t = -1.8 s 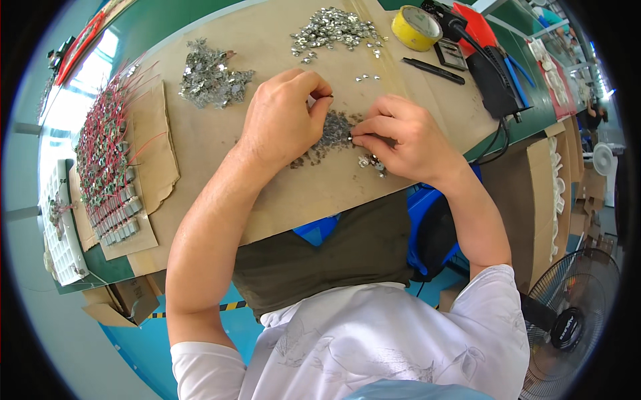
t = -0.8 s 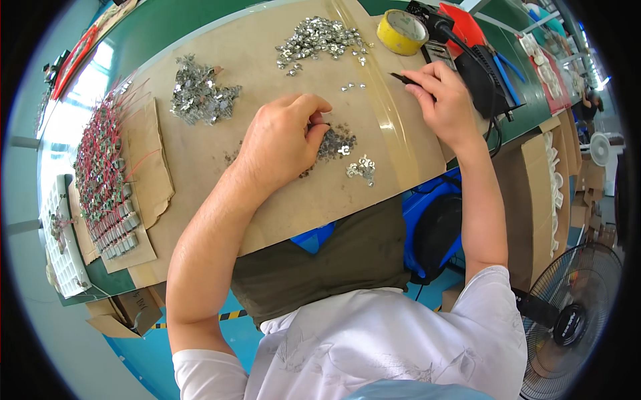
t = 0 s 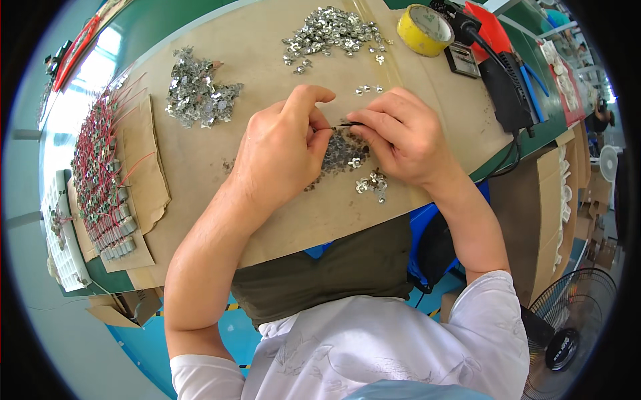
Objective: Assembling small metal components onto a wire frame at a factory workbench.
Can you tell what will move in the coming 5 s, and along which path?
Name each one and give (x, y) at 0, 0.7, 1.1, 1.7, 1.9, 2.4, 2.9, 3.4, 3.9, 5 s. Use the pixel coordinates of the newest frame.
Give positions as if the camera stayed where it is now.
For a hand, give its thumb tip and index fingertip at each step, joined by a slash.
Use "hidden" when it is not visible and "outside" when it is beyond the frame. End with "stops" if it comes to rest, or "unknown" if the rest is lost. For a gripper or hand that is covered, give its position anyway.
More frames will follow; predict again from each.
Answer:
black tweezers: (355, 124) (354, 126) (353, 126) (377, 122) (371, 124) (374, 127) (375, 124) (361, 99) hidden (351, 126)
small silver metal clip: (334, 128) (337, 129) (336, 129) (341, 125) (341, 125) (342, 129) (338, 130) (340, 112) (342, 95) (342, 95)
left hand: (321, 133)/(325, 100) (320, 133)/(328, 105) (322, 133)/(328, 106) (324, 130)/(329, 122) (324, 132)/(329, 126) (321, 130)/(326, 125) (313, 124)/(317, 120) (315, 113)/(313, 103) (325, 121)/(325, 115) (321, 127)/(324, 103)
right hand: (360, 128)/(360, 118) (359, 129)/(359, 119) (359, 129)/(359, 119) (361, 131)/(359, 120) (359, 133)/(356, 122) (358, 136)/(356, 127) (362, 127)/(366, 118) (356, 104)/(358, 94) (380, 116)/(365, 92) (355, 130)/(353, 120)

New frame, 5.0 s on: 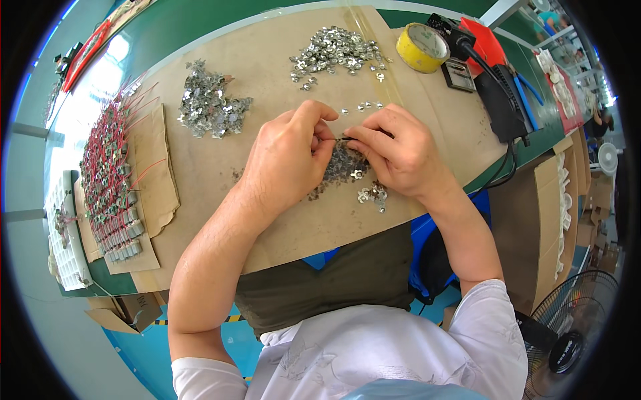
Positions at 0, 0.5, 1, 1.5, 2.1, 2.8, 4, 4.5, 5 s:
black tweezers: (353, 139) (350, 140) (370, 134) (364, 138) (373, 123) (376, 125) (343, 137) stops
small silver metal clip: (338, 139) (339, 139) (342, 139) (338, 137) (336, 128) (333, 116) stops
left hand: (325, 141)/(328, 118) (328, 141)/(332, 114) (333, 143)/(330, 119) (335, 144)/(325, 123) (332, 142)/(326, 122) (318, 136)/(318, 128) (317, 140)/(319, 119) stops
right hand: (357, 144)/(355, 134) (362, 147)/(356, 134) (363, 143)/(358, 138) (353, 145)/(353, 134) (355, 130)/(357, 121) (355, 127)/(351, 119) (354, 140)/(345, 131) stops

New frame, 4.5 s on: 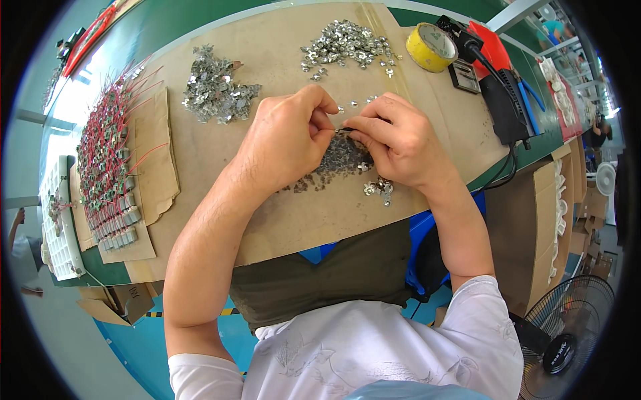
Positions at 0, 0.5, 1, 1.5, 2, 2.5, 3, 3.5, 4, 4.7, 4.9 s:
black tweezers: (351, 129) (351, 131) (373, 122) (374, 120) (368, 119) (359, 135) (365, 130) (357, 113) (384, 97) (346, 61) (346, 61)
small silver metal clip: (338, 130) (338, 132) (339, 129) (338, 127) (337, 125) (336, 123) (339, 131) (333, 121) (328, 111) stops
left hand: (323, 130)/(327, 111) (320, 129)/(326, 112) (323, 128)/(325, 110) (334, 129)/(336, 115) (334, 129)/(335, 113) (331, 128)/(329, 113) (329, 131)/(326, 116) (310, 117)/(312, 107) (308, 121)/(315, 114) stops
right hand: (362, 133)/(354, 123) (361, 133)/(354, 124) (359, 132)/(354, 126) (364, 132)/(351, 121) (361, 131)/(347, 122) (351, 135)/(348, 122) (346, 137)/(355, 128) (343, 118)/(350, 111) (365, 96)/(360, 88) (330, 69)/(328, 61) (329, 70)/(328, 63)

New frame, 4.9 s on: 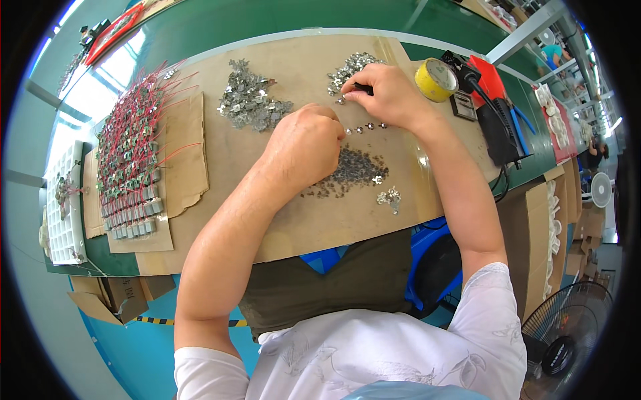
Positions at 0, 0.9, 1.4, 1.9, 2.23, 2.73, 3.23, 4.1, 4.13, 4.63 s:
black tweezers: (364, 89) (366, 86) (371, 85) (366, 91) (349, 98) (354, 100) (345, 101) (339, 116) (339, 116) (365, 116)
left hand: (331, 139)/(337, 137) (328, 134)/(330, 127) (335, 136)/(337, 130) (325, 117)/(326, 112) (314, 95)/(310, 91) (315, 92)/(312, 87) (306, 78)/(304, 75) (301, 73)/(300, 71) (301, 73)/(300, 71) (325, 121)/(319, 112)
right hand: (349, 96)/(349, 90) (354, 99)/(356, 94) (357, 100)/(359, 96) (352, 107)/(360, 106) (338, 115)/(349, 113) (341, 121)/(343, 117) (331, 128)/(333, 121) (327, 138)/(327, 129) (328, 138)/(328, 129) (347, 134)/(344, 126)

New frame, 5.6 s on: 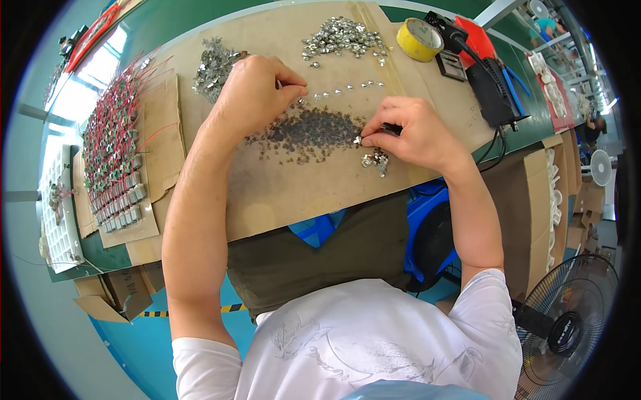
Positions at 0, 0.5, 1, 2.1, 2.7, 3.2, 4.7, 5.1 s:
black tweezers: (392, 128) (415, 127) (397, 113) (397, 126) (384, 126) (383, 127) (360, 106) (390, 145)
small silver metal clip: (358, 141) (360, 136) hidden (358, 126) (355, 120) (342, 110) (320, 110) (320, 110)
left hand: (299, 93)/(296, 86) (352, 142)/(354, 132) (350, 141)/(350, 134) (344, 131)/(353, 110) (346, 130)/(352, 113) (335, 112)/(327, 96) (304, 112)/(300, 107) (304, 108)/(302, 102)
right hand: (371, 143)/(369, 133) (395, 134)/(392, 120) (392, 121)/(386, 103) (372, 136)/(372, 124) (372, 135)/(366, 127) (362, 127)/(360, 107) (339, 114)/(335, 107) (374, 163)/(368, 150)

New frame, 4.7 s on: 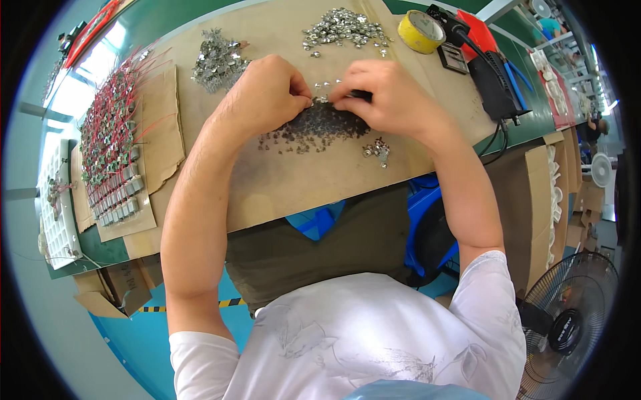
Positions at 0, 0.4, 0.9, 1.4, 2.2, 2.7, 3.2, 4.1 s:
black tweezers: (361, 95) (391, 135) (385, 129) (377, 121) (369, 118) (367, 119) (366, 118) (389, 106)
small silver metal clip: hidden (365, 149) (357, 143) (353, 128) (354, 118) (356, 111) stops
left hand: (304, 101)/(300, 96) (304, 97)/(302, 91) (317, 100)/(310, 88) (345, 129)/(343, 111) (342, 124)/(343, 117) (342, 117)/(355, 102) unknown
right hand: (340, 104)/(335, 96) (375, 153)/(369, 140) (369, 146)/(368, 140) (364, 129)/(360, 121) (379, 122)/(371, 111) stops

